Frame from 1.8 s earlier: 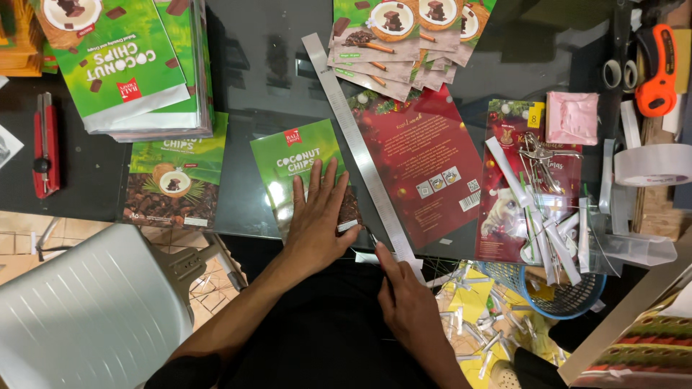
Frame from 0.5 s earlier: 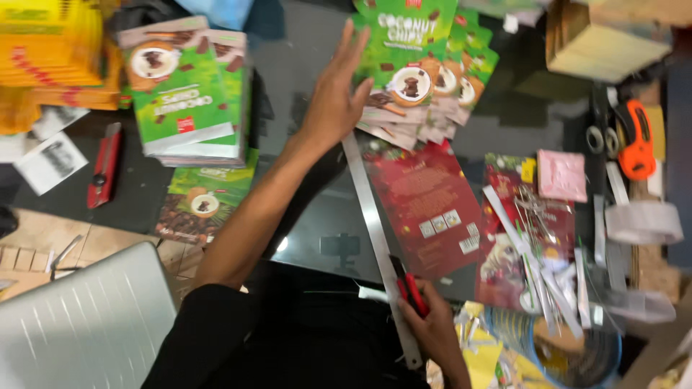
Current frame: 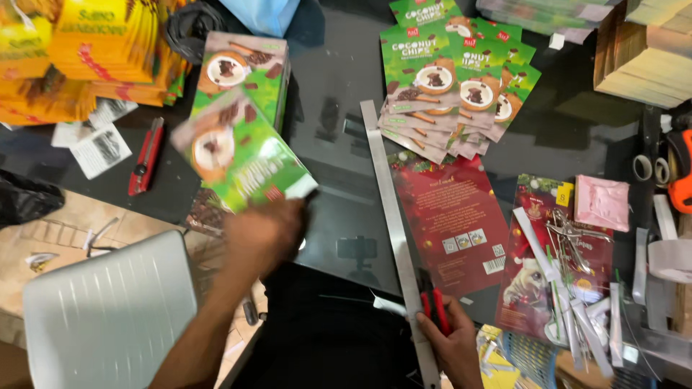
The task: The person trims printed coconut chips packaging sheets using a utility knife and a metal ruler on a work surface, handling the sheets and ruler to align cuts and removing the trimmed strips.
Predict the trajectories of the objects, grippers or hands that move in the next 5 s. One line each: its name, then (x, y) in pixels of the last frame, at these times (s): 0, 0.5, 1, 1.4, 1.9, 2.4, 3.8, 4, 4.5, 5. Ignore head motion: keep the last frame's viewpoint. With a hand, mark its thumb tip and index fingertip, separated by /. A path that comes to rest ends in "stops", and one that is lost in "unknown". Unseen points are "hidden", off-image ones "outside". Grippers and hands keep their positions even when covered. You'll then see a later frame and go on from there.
long metal ruler: (400, 246) (405, 243) (391, 245) (384, 239) (381, 231) (381, 231) (384, 229) (382, 232) (385, 236) (378, 241)
red utility knife: (432, 305) (444, 302) (424, 313) (413, 310) (410, 301) (410, 300) hidden hidden (424, 309) (412, 306)
green coconut chips packaging sheet: (243, 153) (275, 265) (323, 223) (334, 212) (335, 211) (335, 210) (331, 214) (328, 215) (330, 212) (340, 212)
left hand: (293, 210)/(291, 218) (315, 256)/(320, 234) (364, 219)/(376, 185) (367, 219)/(383, 183) (381, 236)/(376, 184) (384, 243)/(377, 181) (378, 215)/(383, 182) (382, 251)/(378, 192) (339, 262)/(387, 258) (362, 202)/(363, 173)
right hand: (420, 314)/(426, 307) (426, 313)/(435, 305) (408, 321)/(417, 309) (397, 317)/(407, 306) (394, 306)/(404, 295) (395, 307)/(405, 295) (383, 232)/(389, 189) (405, 321)/(403, 283) (411, 321)/(414, 301) (398, 316)/(405, 299)

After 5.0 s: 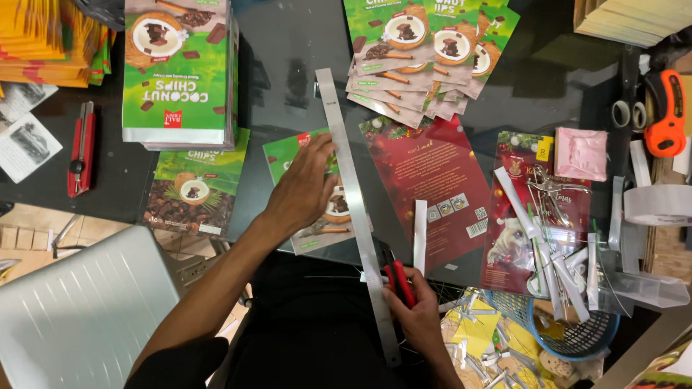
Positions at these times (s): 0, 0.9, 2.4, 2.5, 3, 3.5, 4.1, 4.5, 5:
long metal ruler: (358, 217) (358, 208) (362, 216) (362, 216) (392, 208) (374, 220) (362, 213) stops
red utility knife: (398, 279) (400, 271) (465, 305) (434, 288) (445, 251) (419, 268) (403, 267) stops
green coconut chips packaging sheet: (314, 192) (312, 188) (317, 192) (317, 192) (324, 235) (313, 199) (316, 187) stops
left hand: (337, 179)/(335, 147) (360, 214)/(344, 139) (390, 356)/(417, 369) (415, 305)/(399, 306) (323, 277)/(345, 281) (308, 194)/(300, 153) (363, 207)/(351, 143) (363, 206)/(351, 139) (364, 215)/(351, 140)
right hand: (384, 290)/(391, 272) (389, 283)/(394, 269) (447, 311)/(461, 301) (417, 300)/(428, 281) (426, 269)/(430, 258) (403, 287)/(407, 259) (386, 284)/(394, 267) stops

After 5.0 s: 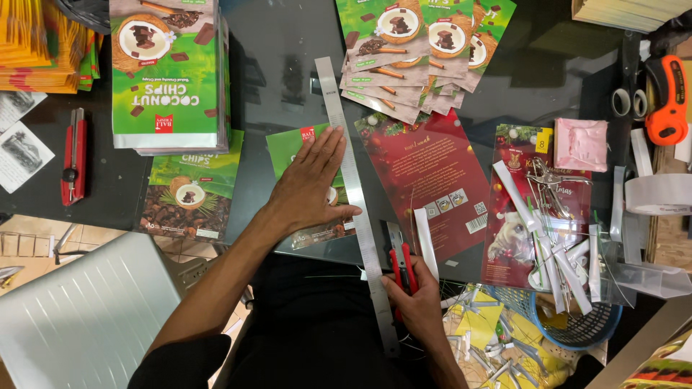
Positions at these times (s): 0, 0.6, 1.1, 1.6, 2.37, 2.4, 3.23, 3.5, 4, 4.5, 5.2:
long metal ruler: (358, 207) (357, 209) (358, 206) (359, 206) (343, 201) (342, 202) (343, 205) (337, 213) (334, 219) (331, 221) (346, 220)
red utility knife: (400, 261) (407, 227) (353, 151) (408, 314) (459, 187) (454, 189) (389, 178) (409, 174) (441, 198) (461, 254) (415, 276)
green coconut chips packaging sheet: (311, 186) (310, 187) (311, 187) (313, 186) (321, 188) (320, 188) (317, 188) (314, 192) (303, 217) (301, 215) (282, 211)
left hand: (362, 214)/(346, 138) (364, 217)/(345, 141) (344, 207)/(347, 142) (360, 214)/(348, 134) (342, 206)/(337, 150) (342, 206)/(338, 150) (365, 226)/(343, 153) (358, 234)/(338, 162) (355, 231)/(328, 184) (402, 319)/(418, 320) (329, 210)/(332, 175)
right hand: (384, 279)/(393, 259) (394, 237)/(408, 210) (353, 168)/(346, 129) (407, 336)/(402, 296) (411, 218)/(459, 178) (411, 220)/(460, 180) (366, 229)/(398, 163) (379, 219)/(412, 157) (413, 218)/(438, 196) (447, 270)/(451, 264) (393, 294)/(400, 275)

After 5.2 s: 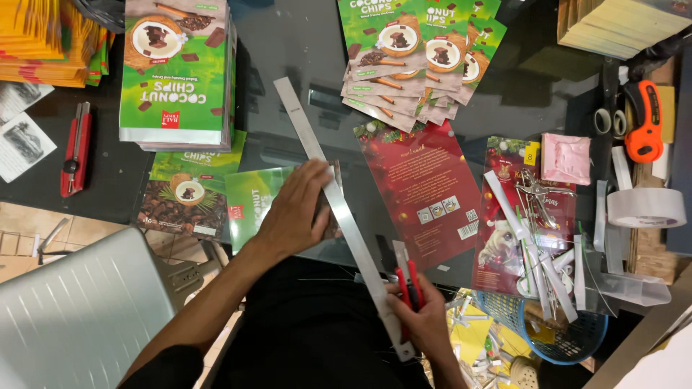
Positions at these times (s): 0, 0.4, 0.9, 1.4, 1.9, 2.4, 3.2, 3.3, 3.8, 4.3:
long metal ruler: (345, 219) (343, 204) (343, 200) (340, 196) (341, 202) (341, 198) (373, 200) (380, 198) (380, 201) (373, 201)
red utility knife: (409, 279) (393, 270) (389, 268) (385, 270) (345, 169) (375, 279) (424, 259) (438, 252) (431, 254) (427, 252)
green coconut chips packaging sheet: (283, 209) (283, 200) (284, 196) (284, 195) (284, 199) (284, 200) (289, 253) (290, 246) (399, 31) (399, 31)
green coconut chips packaging sheet: (174, 70) (174, 70) (174, 70) (174, 70) (174, 70) (174, 70) (174, 70) (174, 70) (174, 70) (221, 156)
left hand: (327, 211)/(332, 176) (343, 212)/(334, 160) (348, 218)/(337, 157) (348, 218)/(335, 156) (344, 222)/(336, 161) (340, 218)/(337, 155) (304, 278)/(328, 214) (300, 261)/(321, 231) (321, 125)/(349, 94) (271, 199)/(262, 210)
right hand: (387, 296)/(394, 278) (374, 284)/(381, 263) (370, 282)/(377, 260) (374, 282)/(379, 266) (349, 191)/(347, 151) (379, 311)/(375, 272) (410, 274)/(414, 254) (424, 268)/(428, 251) (420, 269)/(425, 250) (417, 268)/(421, 251)

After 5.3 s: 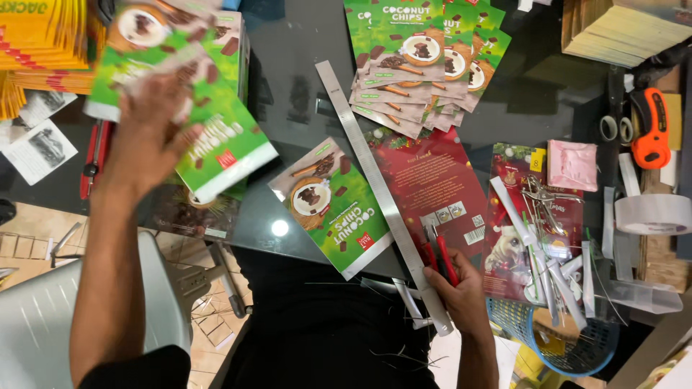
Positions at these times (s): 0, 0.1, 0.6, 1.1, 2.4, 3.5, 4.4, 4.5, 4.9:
long metal ruler: (384, 198) (386, 199) (382, 211) (366, 209) (363, 204) (368, 206) (359, 212) (362, 211) (359, 206)
red utility knife: (440, 256) (441, 257) (434, 270) (403, 280) (411, 216) (476, 325) (401, 278) (404, 276) (405, 274)
green coconut chips packaging sheet: (331, 209) (331, 209) (314, 219) (318, 209) (317, 207) (314, 215) (320, 201) stops
green coconut chips packaging sheet: (205, 128) (201, 119) (192, 115) stops
left hand: (204, 124)/(196, 75) (163, 121)/(182, 129) (361, 231)/(349, 201) (368, 217)/(362, 170) (377, 231)/(358, 172) (383, 306)/(423, 289) (343, 193)/(350, 157) (347, 191)/(353, 155) (363, 212)/(349, 151)
right hand: (426, 271)/(431, 253) (428, 273)/(433, 254) (419, 287)/(427, 269) (390, 289)/(399, 268) (405, 231)/(415, 196) (462, 331)/(470, 317) (386, 289)/(395, 270) (389, 285)/(398, 266) (388, 283)/(396, 268)

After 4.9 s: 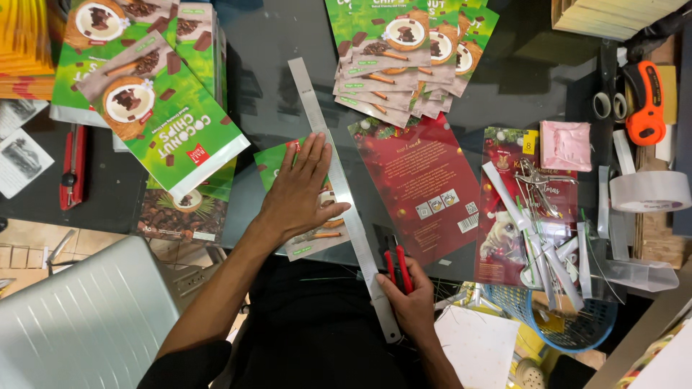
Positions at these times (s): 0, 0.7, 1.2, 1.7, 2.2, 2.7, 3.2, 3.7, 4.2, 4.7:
long metal ruler: (345, 201) (345, 201) (344, 201) (349, 201) (350, 211) (376, 205) (353, 214) (347, 208) stops
red utility knife: (397, 266) (407, 215) (339, 154) (425, 323) (398, 271) (439, 253) (403, 270) (395, 269) (396, 268) (368, 174)
green coconut chips packaging sheet: (304, 198) (304, 198) (305, 198) (309, 198) (307, 202) (269, 207) (299, 211) (303, 197) stops
left hand: (350, 206)/(331, 144) (355, 225)/(328, 146) (349, 225)/(329, 148) (359, 219)/(339, 149) (337, 199)/(322, 170) (258, 236)/(261, 191) (320, 208)/(318, 165) (345, 200)/(333, 146) (351, 215)/(332, 147) (354, 219)/(331, 150)
right hand: (380, 276)/(388, 260) (402, 228)/(410, 199) (343, 182)/(336, 143) (426, 345)/(413, 308) (388, 284)/(387, 270) (423, 272)/(427, 258) (388, 290)/(392, 268) (378, 281)/(385, 268) (379, 282)/(386, 266) (364, 196)/(367, 151)

